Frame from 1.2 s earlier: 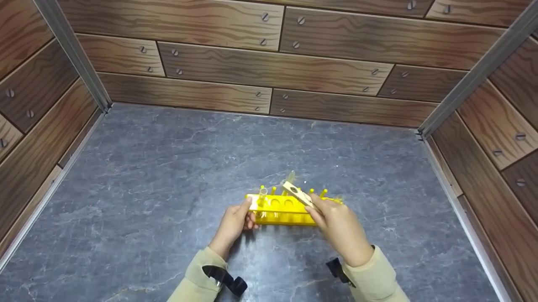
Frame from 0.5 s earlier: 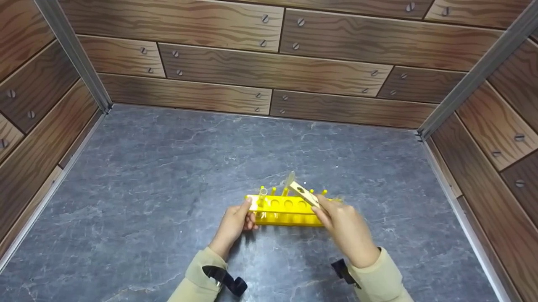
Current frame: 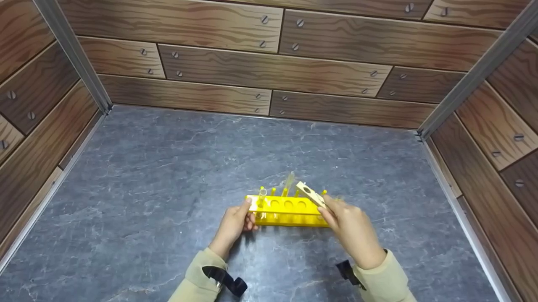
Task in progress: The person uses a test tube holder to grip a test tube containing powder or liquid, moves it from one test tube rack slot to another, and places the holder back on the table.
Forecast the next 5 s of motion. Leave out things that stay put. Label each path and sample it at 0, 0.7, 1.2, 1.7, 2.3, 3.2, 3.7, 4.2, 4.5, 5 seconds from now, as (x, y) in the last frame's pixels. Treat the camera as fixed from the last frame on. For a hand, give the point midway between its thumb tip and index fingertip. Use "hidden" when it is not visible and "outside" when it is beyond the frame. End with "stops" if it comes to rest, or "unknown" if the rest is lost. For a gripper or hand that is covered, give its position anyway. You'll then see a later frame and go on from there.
wooden test tube holder: (313, 195) (321, 195) (328, 196) (334, 196) (341, 196) (351, 199) (354, 200) (358, 201) (359, 203) (359, 206)
right hand: (326, 206) (335, 205) (339, 207) (345, 206) (353, 207) (363, 209) (366, 210) (369, 211) (369, 213) (368, 216)

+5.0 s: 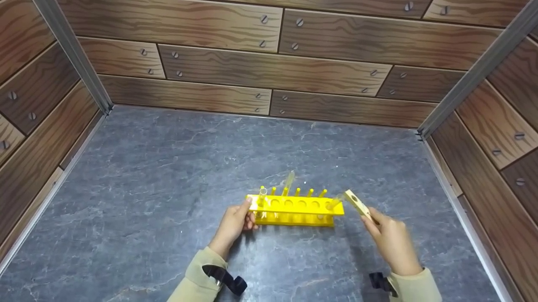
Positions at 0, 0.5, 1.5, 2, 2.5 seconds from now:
wooden test tube holder: (359, 206) (358, 210) (356, 215) (355, 219) (352, 222)
right hand: (368, 215) (365, 220) (364, 226) (363, 231) (360, 238)

